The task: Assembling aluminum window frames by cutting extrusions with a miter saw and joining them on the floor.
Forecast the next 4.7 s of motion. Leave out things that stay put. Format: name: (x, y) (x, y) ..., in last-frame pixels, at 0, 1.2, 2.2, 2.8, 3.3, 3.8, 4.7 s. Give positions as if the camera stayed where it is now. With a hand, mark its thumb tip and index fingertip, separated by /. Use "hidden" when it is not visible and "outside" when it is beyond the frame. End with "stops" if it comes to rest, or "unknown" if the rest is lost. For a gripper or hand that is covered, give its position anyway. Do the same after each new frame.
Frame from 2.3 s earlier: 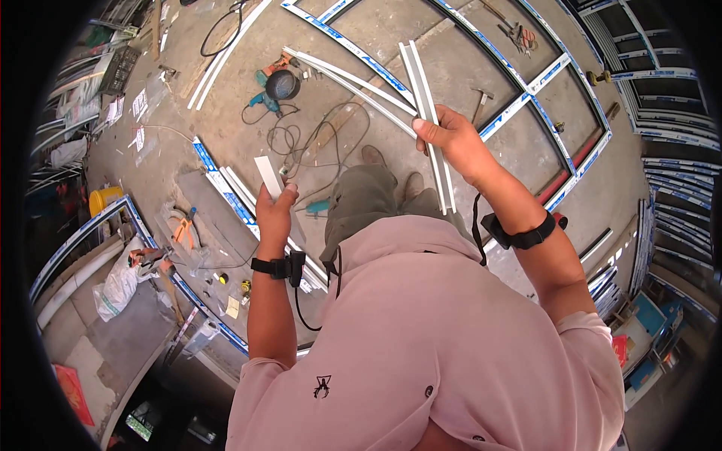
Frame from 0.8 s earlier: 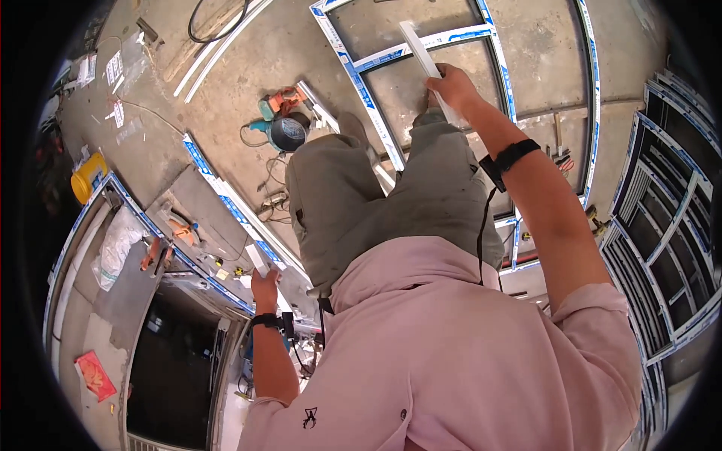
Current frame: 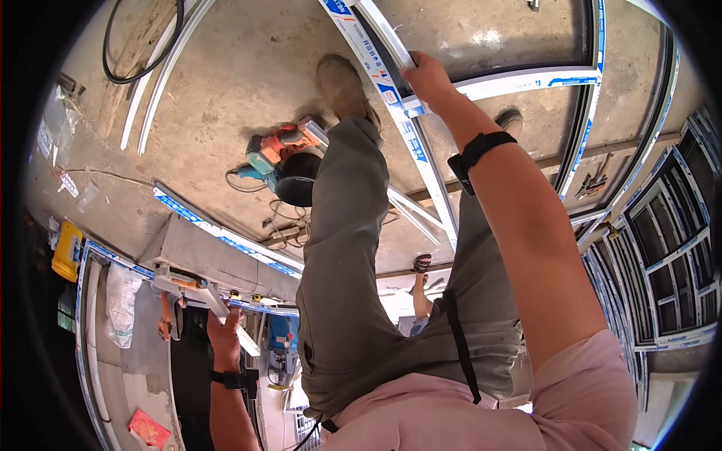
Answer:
short white aluminum glazing bead: (229, 319) (235, 293) (229, 285) (229, 269) (238, 268) (234, 254) (318, 56)
white grooved aluminum glazing bead: (393, 45) (385, 44) (387, 44) (376, 29) (379, 35) (375, 49) (367, 49)
left hand: (241, 311)/(233, 301) (248, 284)/(243, 276) (242, 278)/(237, 268) (242, 263)/(237, 253) (252, 262)/(246, 251) (249, 248)/(244, 236) (343, 41)/(333, 39)
right hand: (406, 72)/(410, 60) (393, 67)/(402, 51) (390, 70)/(401, 50) (364, 22)/(382, 26) (379, 27)/(391, 16) (387, 49)/(387, 45) (369, 52)/(377, 39)

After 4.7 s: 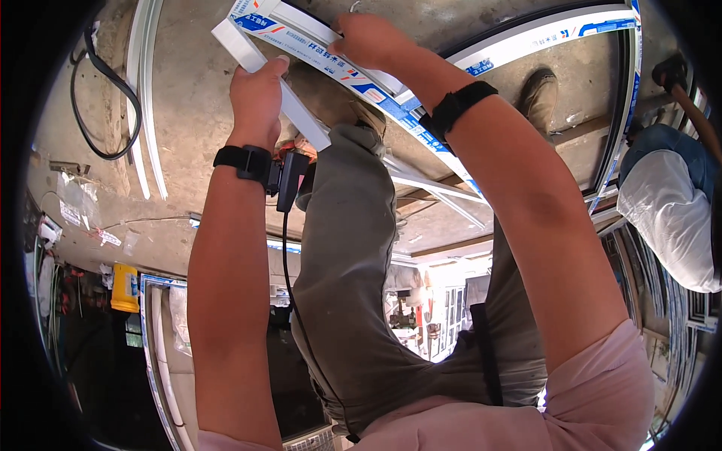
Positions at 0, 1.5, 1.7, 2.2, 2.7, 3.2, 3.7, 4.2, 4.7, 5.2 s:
short white aluminum glazing bead: (272, 86) outside hidden hidden hidden hidden hidden hidden hidden hidden
white grooved aluminum glazing bead: (338, 44) (316, 25) stops
left hand: (290, 58)/(283, 58) outside outside unknown
right hand: (336, 51)/(342, 32) (481, 83)/(485, 44) (602, 23)/outside unknown

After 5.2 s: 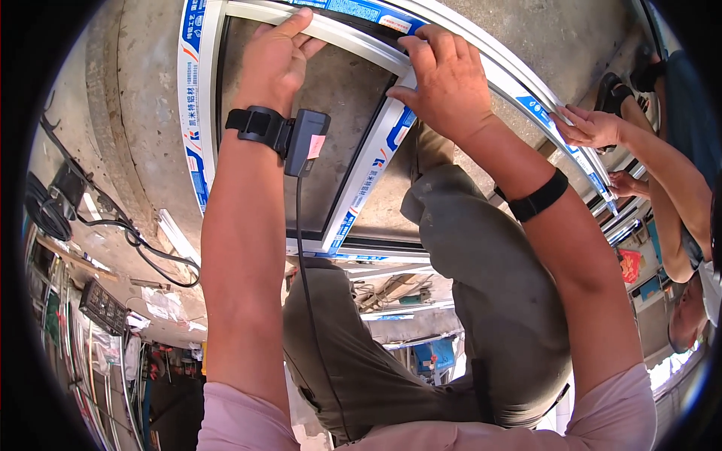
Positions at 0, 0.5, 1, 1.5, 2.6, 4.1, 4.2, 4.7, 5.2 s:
short white aluminum glazing bead: (322, 28) (289, 53) (305, 21) (322, 23) hidden (641, 425) outside (598, 443) outside
left hand: (309, 11)/(306, 4) (310, 36)/(294, 33) (310, 6)/outside (306, 6)/outside unknown
right hand: (405, 82)/(413, 35) (341, 103)/(338, 70) (382, 52)/(377, 19) (355, 94)/(370, 72) (535, 352)/(541, 323) (474, 384)/(478, 367) (482, 385)/(482, 375) (520, 436)/(544, 408) outside

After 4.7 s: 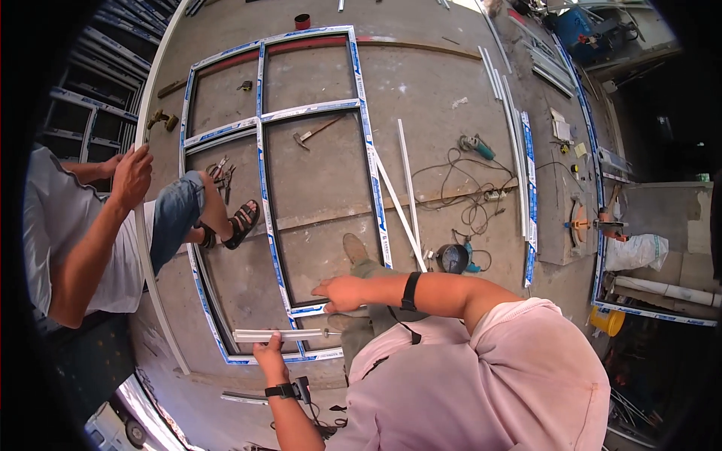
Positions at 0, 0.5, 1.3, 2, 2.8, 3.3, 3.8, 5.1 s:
short white aluminum glazing bead: (279, 335) (287, 350) (318, 381) (313, 350) (315, 334) stops
left hand: (280, 333)/(272, 329) (285, 348)/(287, 344) (313, 377)/(315, 373) (309, 348)/(312, 345) (311, 333)/(314, 331) stops
right hand: (333, 311)/(320, 292) (334, 347)/(328, 331) (343, 335)/(338, 327) (396, 274)/(385, 266) (384, 295)/(382, 279) unknown

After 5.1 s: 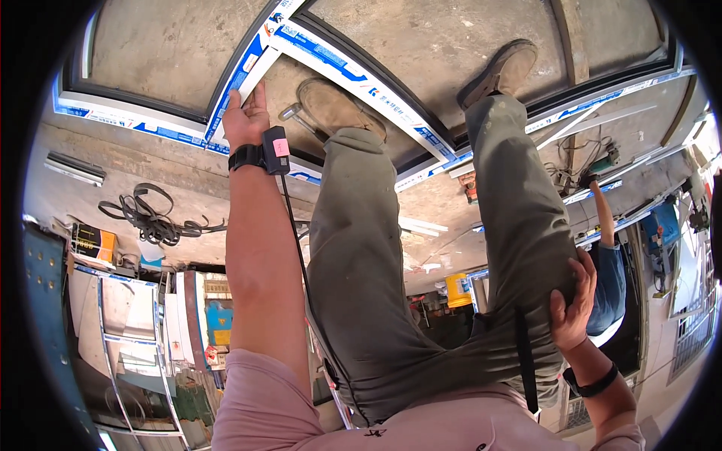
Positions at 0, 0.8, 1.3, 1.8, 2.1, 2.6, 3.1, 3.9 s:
short white aluminum glazing bead: (245, 90) (239, 89) (268, 126) (635, 431) (687, 375) hidden hidden hidden
left hand: (235, 92)/(247, 81) (228, 92)/(243, 84) (286, 118)/(279, 114) (632, 413)/(633, 393) unknown

